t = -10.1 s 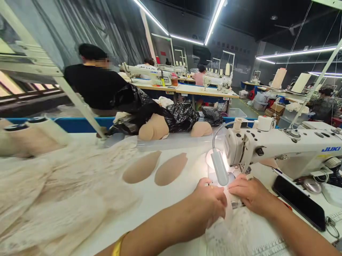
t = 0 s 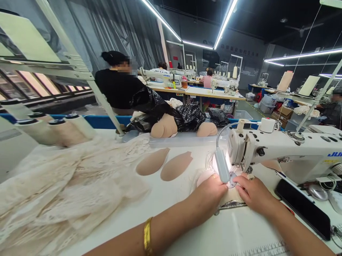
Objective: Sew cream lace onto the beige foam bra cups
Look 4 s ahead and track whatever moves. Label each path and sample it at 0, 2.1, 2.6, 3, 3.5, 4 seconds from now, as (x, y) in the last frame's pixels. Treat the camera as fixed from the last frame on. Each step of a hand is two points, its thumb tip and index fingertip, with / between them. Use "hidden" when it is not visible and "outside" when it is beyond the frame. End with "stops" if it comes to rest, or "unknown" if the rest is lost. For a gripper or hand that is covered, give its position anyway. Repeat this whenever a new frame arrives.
sheer cream lace piece: hidden (81, 190) outside outside outside (127, 248)
red-handled thread snips: hidden (282, 207) (282, 207) (282, 207) (247, 228) (260, 190)
left hand: (217, 196)/(221, 200) (91, 221)/(105, 214) outside/(199, 253) unknown

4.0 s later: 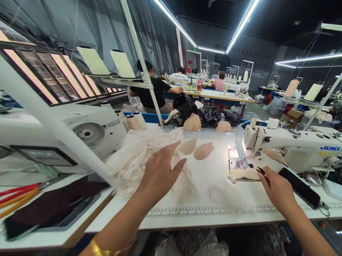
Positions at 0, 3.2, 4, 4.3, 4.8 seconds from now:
red-handled thread snips: (263, 173) hidden (279, 184) stops
left hand: (192, 161)/(191, 154) (223, 183)/(222, 187) (228, 174)/(226, 181) (227, 175)/(228, 180) (234, 172)/(233, 177)
right hand: (260, 176)/(261, 177) (233, 178)/(235, 178) (245, 178)/(237, 181) stops

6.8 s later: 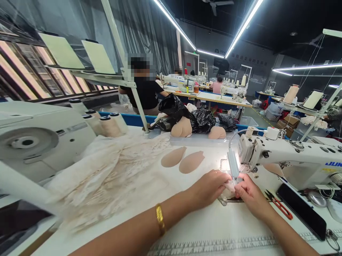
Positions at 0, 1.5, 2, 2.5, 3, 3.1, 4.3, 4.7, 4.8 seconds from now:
beige foam bra cup with cream lace: (230, 188) (227, 224) (231, 221) (239, 232) (230, 211) (231, 210) (232, 199) (232, 195) (232, 195)
left hand: (235, 199)/(235, 188) (218, 205)/(218, 196) (224, 204)/(227, 202) (223, 250)/outside (214, 205)/(227, 218) (218, 205)/(226, 215) unknown
right hand: (236, 185)/(233, 180) (244, 235)/(250, 211) (242, 233)/(251, 206) (243, 204)/(238, 211) (244, 190)/(237, 196) (243, 188)/(236, 192) (246, 191)/(236, 195) (245, 197)/(237, 204) (246, 196)/(237, 202)

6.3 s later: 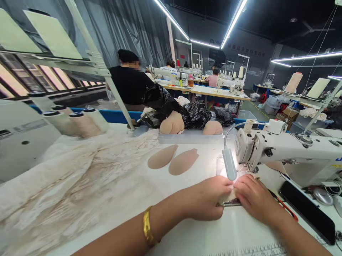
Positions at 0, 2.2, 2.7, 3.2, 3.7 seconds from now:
beige foam bra cup with cream lace: (231, 192) (237, 187) (238, 188) (238, 188) (235, 187)
right hand: (243, 192)/(234, 190) (251, 182)/(241, 177) (251, 181)/(243, 178) (252, 181)/(243, 177) (248, 193)/(240, 196)

